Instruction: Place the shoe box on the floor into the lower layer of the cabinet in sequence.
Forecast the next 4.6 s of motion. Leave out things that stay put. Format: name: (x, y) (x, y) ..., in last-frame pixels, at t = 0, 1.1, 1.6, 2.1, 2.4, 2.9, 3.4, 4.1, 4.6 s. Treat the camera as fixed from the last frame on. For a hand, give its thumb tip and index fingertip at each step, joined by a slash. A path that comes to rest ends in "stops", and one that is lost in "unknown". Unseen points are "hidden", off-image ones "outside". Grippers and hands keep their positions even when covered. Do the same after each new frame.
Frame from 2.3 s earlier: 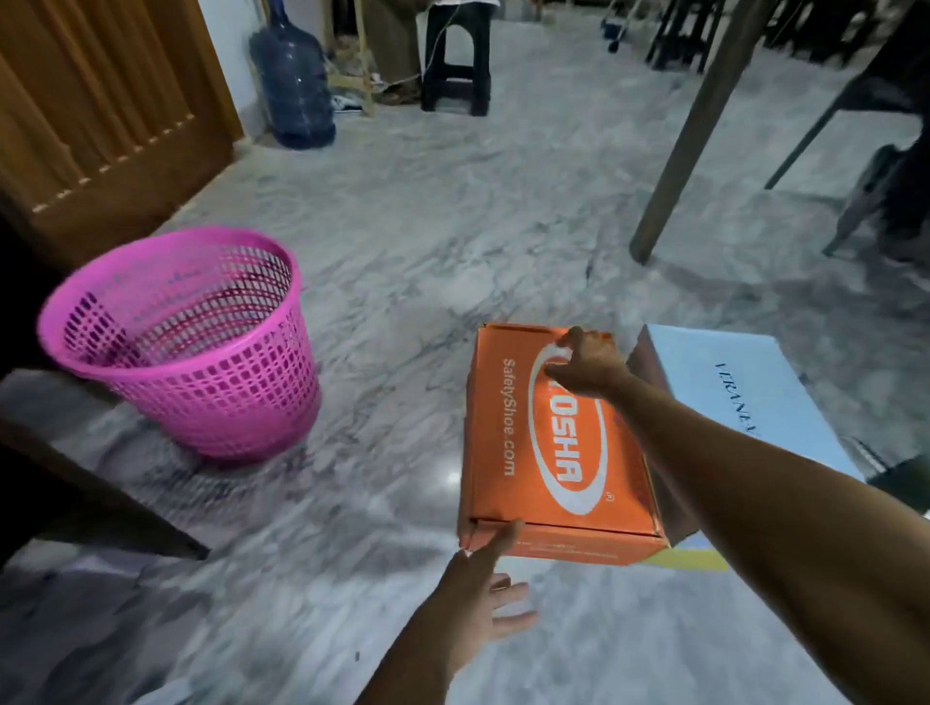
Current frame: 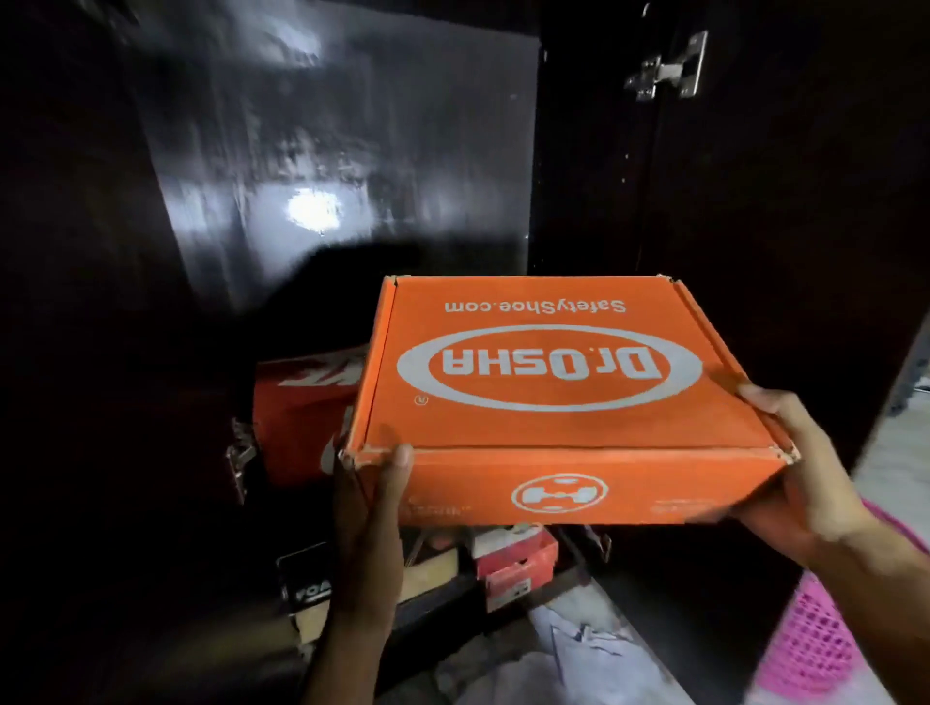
orange Dr. Osha shoe box: (559, 395) (362, 336) (356, 333) (423, 349) stops
left hand: (406, 443)/(383, 407) (357, 341)/(335, 300) (385, 327)/(365, 289) (672, 489)/(679, 457) outside outside outside outside outside
right hand: (747, 387)/(702, 394) (429, 315)/(446, 310) (449, 326)/(483, 309) (713, 506)/(707, 492) outside outside outside outside outside

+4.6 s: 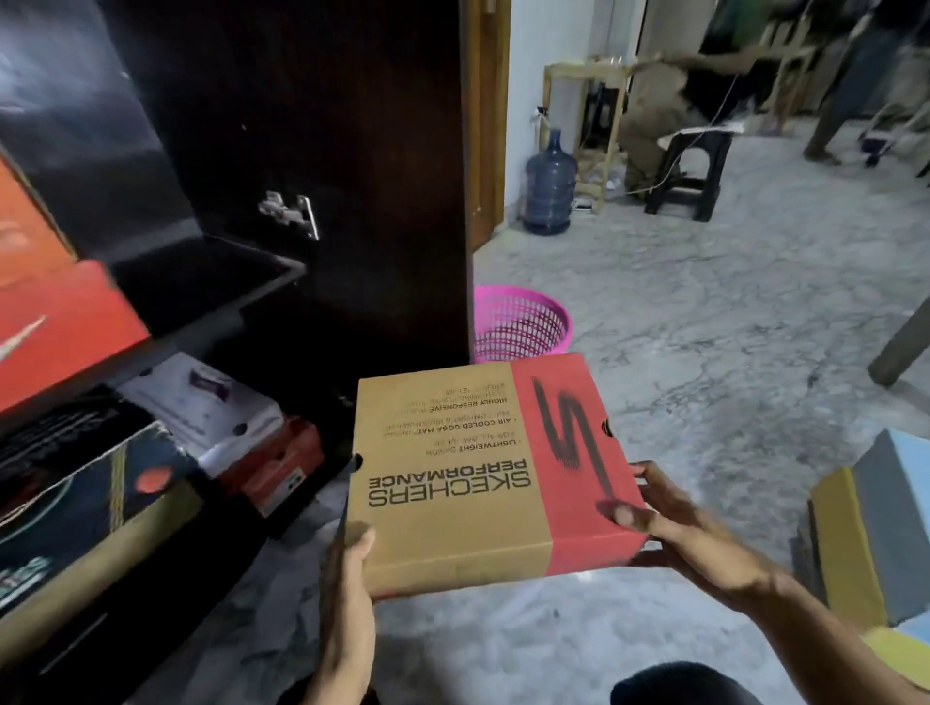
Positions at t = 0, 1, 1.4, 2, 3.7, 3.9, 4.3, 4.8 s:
tan and red Skechers shoe box: (487, 468) outside outside outside stops
light blue Veranevada shoe box: (901, 523) hidden hidden hidden outside outside (895, 402) (300, 236)
left hand: (368, 525)/(370, 513) outside outside outside (907, 550)/(874, 556) (873, 538)/(851, 533) (753, 476)/(720, 420) (277, 403)/(288, 378)
right hand: (615, 513)/(606, 481) outside outside outside outside outside (887, 540)/(927, 480) (431, 370)/(471, 252)

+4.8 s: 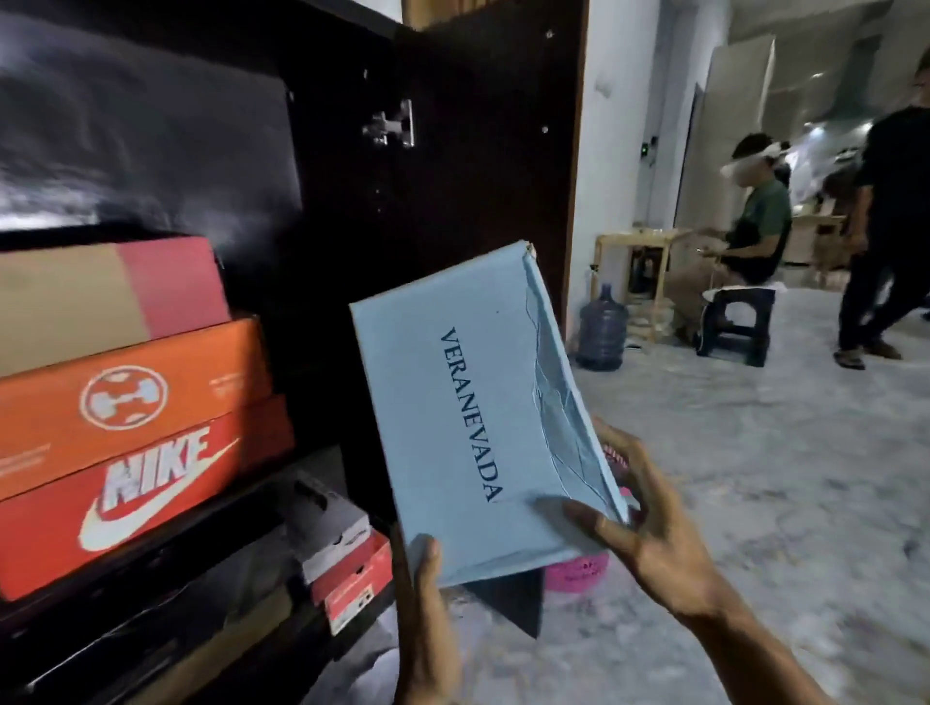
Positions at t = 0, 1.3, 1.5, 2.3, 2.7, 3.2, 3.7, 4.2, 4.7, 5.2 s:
light blue Veranevada shoe box: (482, 414) (335, 384) (321, 383) (306, 386) stops
yellow Lace Lynelle shoe box: outside outside outside outside outside outside outside outside (708, 494) (382, 382)
left hand: (435, 523)/(427, 503) (327, 416)/(310, 431) (309, 415)/(303, 433) (427, 443)/(426, 457) (702, 574)/(700, 580) outside outside (833, 697)/(826, 681) (604, 603)/(590, 535) (351, 487)/(343, 482)
right hand: (566, 512)/(589, 430) (374, 391)/(398, 394) (358, 389)/(384, 392) (431, 459)/(433, 447) (735, 579)/(734, 573) outside outside outside (720, 654)/(736, 564) (444, 447)/(457, 414)

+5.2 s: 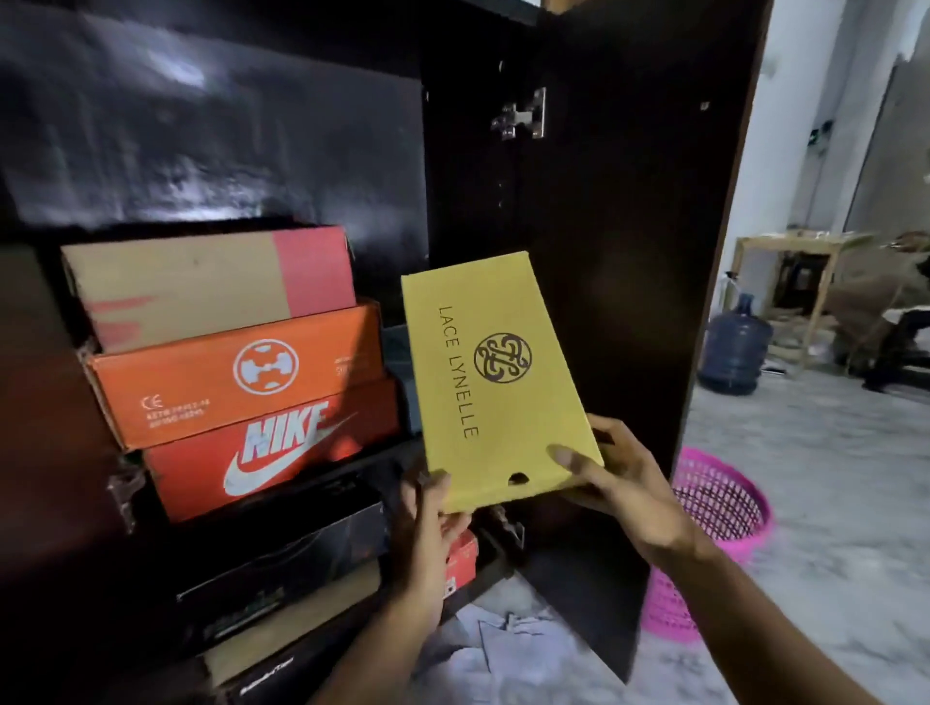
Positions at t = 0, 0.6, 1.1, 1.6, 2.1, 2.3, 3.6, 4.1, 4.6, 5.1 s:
yellow Lace Lynelle shoe box: (497, 378) (451, 341) (438, 329) (448, 337) stops
black Skechers GoWalk shoe box: outside outside outside outside outside outside outside outside (526, 351) (449, 281)
left hand: (453, 481)/(444, 474) (421, 323)/(412, 352) (415, 355)/(402, 366) (475, 373)/(466, 374) (783, 568)/(761, 576) outside outside outside/(841, 629) (502, 460)/(467, 412) (442, 293)/(396, 261)
right hand: (553, 457)/(569, 423) (488, 316)/(496, 343) (464, 329)/(481, 329) (512, 369)/(519, 358) (909, 624)/(892, 617) outside outside outside (565, 466)/(581, 403) (475, 246)/(480, 278)

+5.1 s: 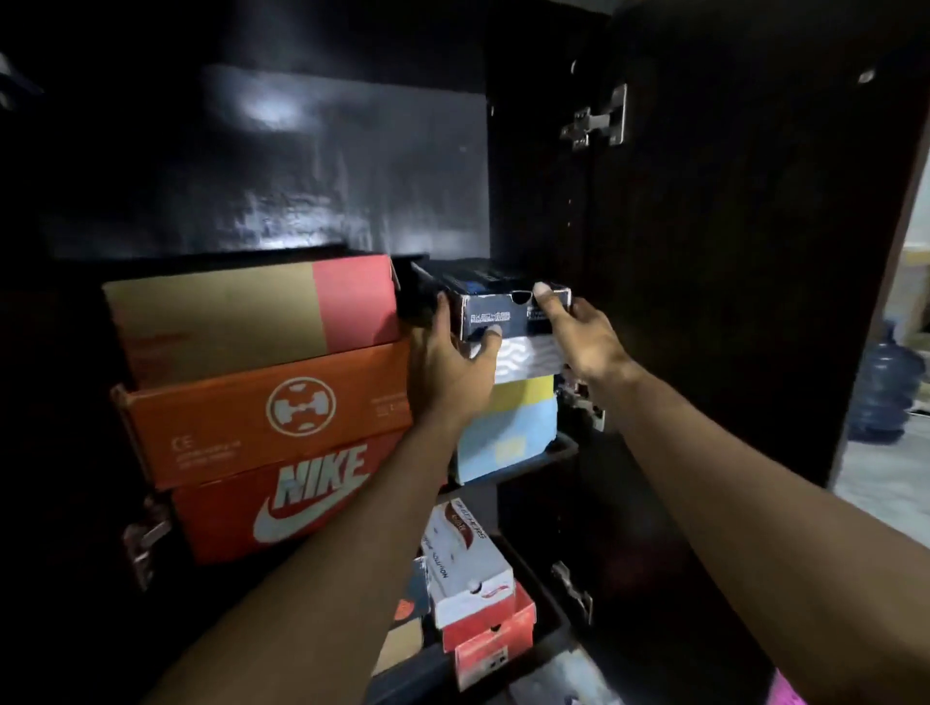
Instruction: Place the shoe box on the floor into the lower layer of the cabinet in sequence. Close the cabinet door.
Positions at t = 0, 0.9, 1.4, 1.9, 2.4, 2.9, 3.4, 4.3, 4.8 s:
black Skechers GoWalk shoe box: (501, 317) (479, 308) (493, 304) (499, 294) (499, 294) (499, 294) (499, 294) hidden hidden
dark left cabinet door: (51, 465) (51, 465) (51, 465) (51, 465) outside (178, 444) (254, 435) (270, 390) (258, 397)
dark right cabinet door: (756, 320) (756, 320) (756, 320) (756, 320) (790, 357) (709, 360) (618, 345) (517, 364) (491, 362)
left hand: (493, 329)/(443, 291) (453, 332)/(439, 309) (461, 348)/(439, 315) (307, 206)/(325, 175) unknown
right hand: (533, 275)/(540, 310) (485, 306)/(509, 311) (501, 311)/(525, 299) (592, 244)/(590, 236) (923, 93)/outside (825, 133)/(877, 97) (627, 4)/(653, 46) (461, 74)/(457, 74) (431, 114)/(428, 100)

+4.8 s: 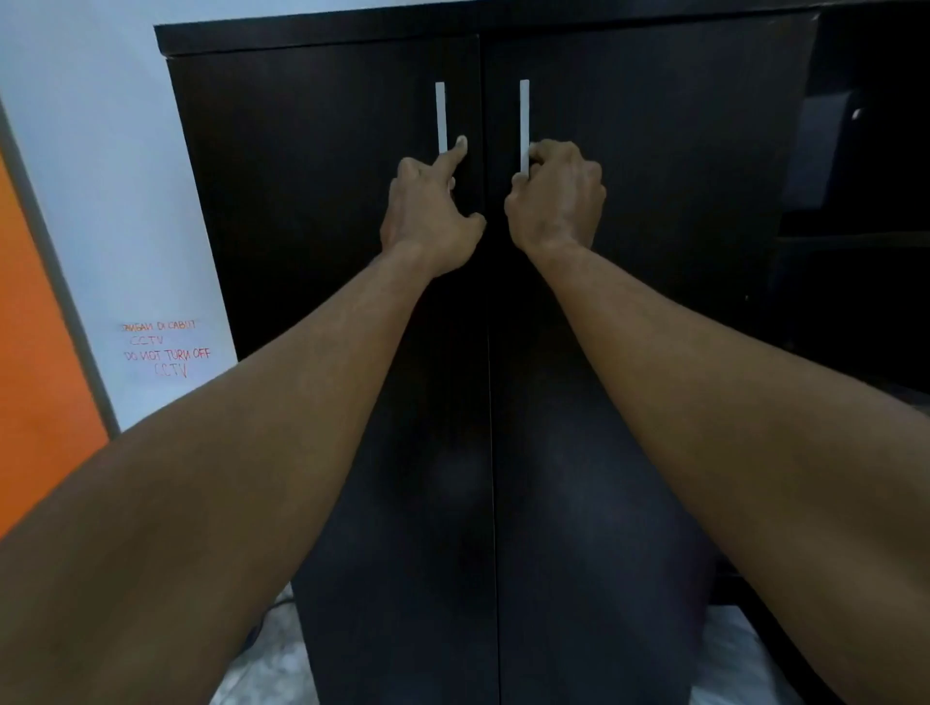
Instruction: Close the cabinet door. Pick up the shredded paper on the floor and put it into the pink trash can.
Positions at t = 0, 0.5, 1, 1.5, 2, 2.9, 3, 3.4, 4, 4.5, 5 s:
dark left cabinet door: (385, 400) (391, 432) outside stops
dark right cabinet door: (603, 407) (623, 423) (598, 657) stops
left hand: (478, 217)/(454, 133) (496, 289)/(477, 212) (626, 469)/(627, 446) outside outside outside outside outside outside outside outside
right hand: (523, 171)/(525, 156) (515, 221)/(532, 161) (691, 407)/(693, 396) outside outside outside outside outside outside outside outside

